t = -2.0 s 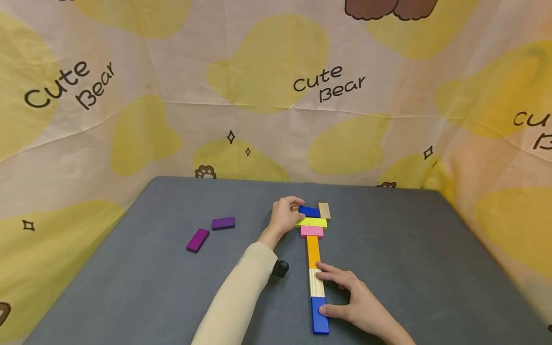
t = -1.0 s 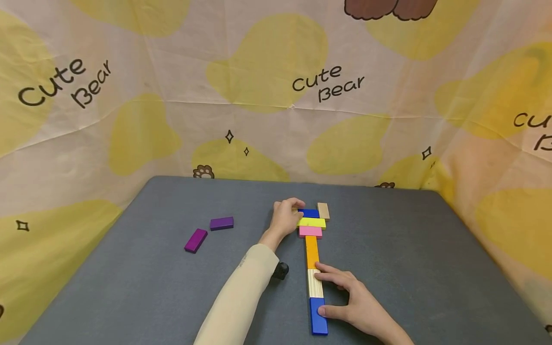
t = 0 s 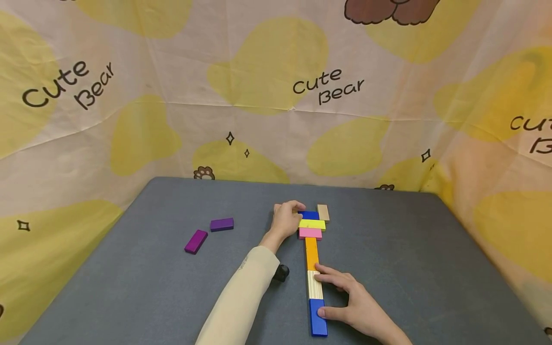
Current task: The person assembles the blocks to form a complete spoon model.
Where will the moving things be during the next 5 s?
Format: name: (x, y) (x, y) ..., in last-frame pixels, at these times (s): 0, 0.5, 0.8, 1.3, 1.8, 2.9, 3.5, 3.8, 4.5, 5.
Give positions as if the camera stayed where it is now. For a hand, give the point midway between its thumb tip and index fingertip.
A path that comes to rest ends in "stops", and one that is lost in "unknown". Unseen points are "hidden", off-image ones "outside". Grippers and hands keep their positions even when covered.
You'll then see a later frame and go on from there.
left hand: (300, 212) (300, 211) (292, 205) (225, 215) (186, 238) (188, 247) stops

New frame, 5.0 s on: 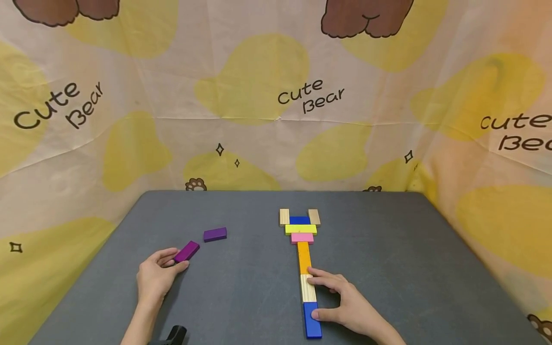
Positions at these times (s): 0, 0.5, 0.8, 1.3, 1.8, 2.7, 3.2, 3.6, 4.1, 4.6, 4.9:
magenta rectangular block: (186, 252) (186, 248) (190, 243) (224, 226) (264, 214) (294, 210) (295, 210) stops
left hand: (179, 258) (178, 253) (183, 248) (215, 229) (256, 216) (287, 209) stops

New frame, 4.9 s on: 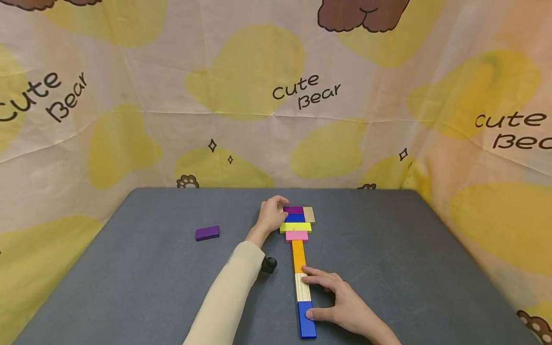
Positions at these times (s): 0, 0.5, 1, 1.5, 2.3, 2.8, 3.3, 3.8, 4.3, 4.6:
dark purple rectangular block: (208, 233) (208, 233) (208, 233) (208, 233) (206, 232) (207, 232) (207, 231) (211, 220) (247, 202) (271, 198)
left hand: (285, 208) (285, 209) (272, 207) (224, 218) (198, 233) (199, 234) (198, 233) (204, 222) (240, 205) (263, 200)

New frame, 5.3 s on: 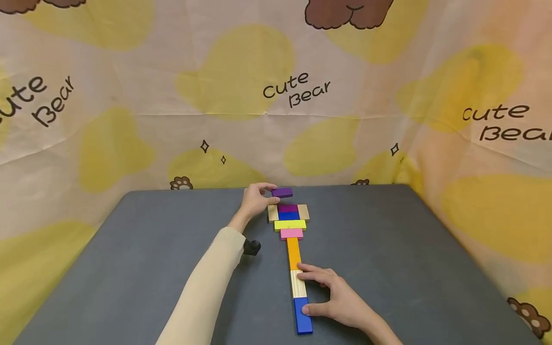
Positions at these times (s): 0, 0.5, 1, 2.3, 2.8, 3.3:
left hand: (275, 194) (278, 197) (277, 197) (276, 197) (262, 198) (259, 212)
right hand: (295, 291) (294, 291) (295, 291) (295, 291) (301, 273) (316, 218)

